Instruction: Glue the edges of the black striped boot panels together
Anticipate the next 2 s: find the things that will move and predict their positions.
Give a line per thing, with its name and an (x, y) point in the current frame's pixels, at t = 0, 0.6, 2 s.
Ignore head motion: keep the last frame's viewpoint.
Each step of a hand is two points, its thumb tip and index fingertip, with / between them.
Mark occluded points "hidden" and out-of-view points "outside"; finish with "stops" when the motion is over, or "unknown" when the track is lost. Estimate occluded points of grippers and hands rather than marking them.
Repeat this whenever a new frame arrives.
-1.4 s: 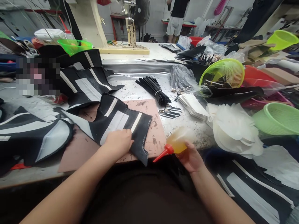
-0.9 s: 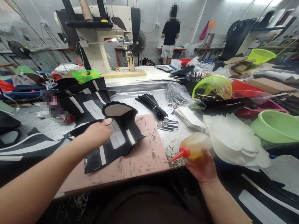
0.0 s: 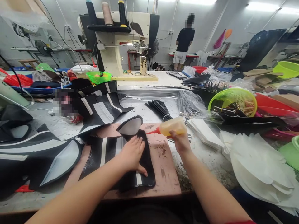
glue squeeze bottle with red nozzle: (171, 128) (164, 126) (175, 147)
right hand: (170, 130)/(173, 124) (160, 128)/(167, 121) (171, 151)/(175, 143)

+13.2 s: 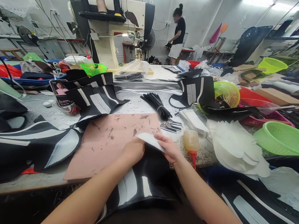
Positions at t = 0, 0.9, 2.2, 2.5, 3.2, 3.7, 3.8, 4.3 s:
black striped boot panel: (140, 177) (140, 175) (142, 171) (137, 173) (135, 169) (146, 172) (143, 172) (139, 171)
white half-moon lining piece: (150, 141) (148, 146) (161, 128) (136, 146) (148, 141) (151, 134) (151, 133) (148, 146)
left hand: (143, 146)/(146, 142) (136, 147)/(141, 141) (141, 158)/(145, 150) (146, 145)/(148, 142) (143, 153)/(150, 149) (146, 158)/(149, 151) (147, 150)/(148, 150) (139, 147)/(142, 144)
right hand: (156, 142)/(154, 137) (156, 144)/(155, 145) (165, 133)/(162, 134) (148, 152)/(144, 150) (150, 147)/(152, 146) (155, 148)/(149, 144) (154, 149)/(150, 146) (157, 148)/(154, 145)

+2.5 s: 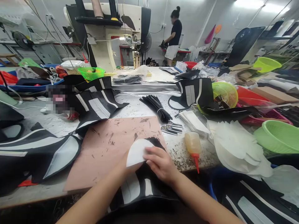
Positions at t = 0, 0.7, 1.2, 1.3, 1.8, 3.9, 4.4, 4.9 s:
glue squeeze bottle with red nozzle: (193, 146) (193, 146) (193, 146) (193, 146) (193, 146) (193, 146) (190, 146) (203, 137)
black striped boot panel: (140, 179) (138, 175) (149, 177) (146, 178) (142, 176) (129, 144) (134, 144) (131, 147)
white half-moon lining piece: (138, 152) (150, 146) (153, 138) (152, 136) (150, 150) (147, 175) (120, 162) hidden
left hand: (148, 150)/(150, 146) (146, 158)/(153, 154) (148, 163)/(152, 155) (149, 155)/(150, 154) (141, 152)/(144, 148) (100, 118)/(110, 120) (138, 156)/(143, 139) (138, 144)/(142, 144)
right hand: (151, 157)/(147, 156) (153, 151)/(154, 150) (157, 152)/(151, 148) (157, 153)/(152, 150) (159, 151)/(156, 149) (181, 204)/(163, 177) (186, 136)/(198, 131) (211, 135)/(203, 133)

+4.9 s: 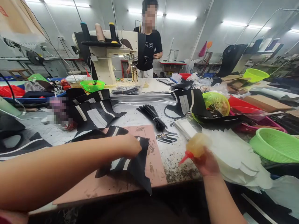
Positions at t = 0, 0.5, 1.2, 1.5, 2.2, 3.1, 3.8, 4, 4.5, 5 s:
glue squeeze bottle with red nozzle: (195, 147) (177, 140) (169, 137) (168, 139) (167, 148) (166, 161) (171, 166) (178, 165) (196, 163) (191, 158)
black striped boot panel: (125, 157) (122, 151) (122, 150) (122, 150) (122, 149) (123, 150) (124, 151) (123, 151) (115, 169) (115, 162)
left hand: (132, 155)/(137, 155) (135, 171)/(147, 148) (136, 171)/(148, 148) (135, 170)/(147, 147) (135, 177)/(147, 146) (136, 177)/(148, 146) (138, 177)/(147, 148) (139, 170)/(135, 162) (99, 162)/(106, 169) (138, 180)/(144, 151)
right hand: (202, 145)/(196, 142) (175, 143)/(176, 139) (163, 138)/(172, 134) (163, 140)/(172, 136) (163, 151)/(169, 146) (161, 167)/(169, 154) (171, 170)/(171, 161) (181, 165)/(176, 163) (205, 166)/(193, 155) (197, 160)/(188, 150)

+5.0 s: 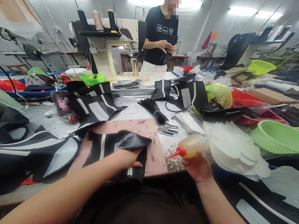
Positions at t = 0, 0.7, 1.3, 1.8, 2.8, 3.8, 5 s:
glue squeeze bottle with red nozzle: (192, 147) (183, 136) (169, 127) (168, 126) (167, 135) (170, 150) (166, 171)
left hand: (139, 168)/(145, 142) (143, 160)/(147, 131) (143, 156)/(148, 129) (144, 157)/(149, 130) (144, 160)/(147, 133) (136, 168)/(140, 152) (135, 171)/(140, 152)
right hand: (197, 148)/(189, 140) (185, 137)/(183, 132) (165, 129)/(173, 125) (162, 129)/(173, 125) (163, 139)/(173, 132) (165, 156)/(174, 147) (161, 180)/(172, 163)

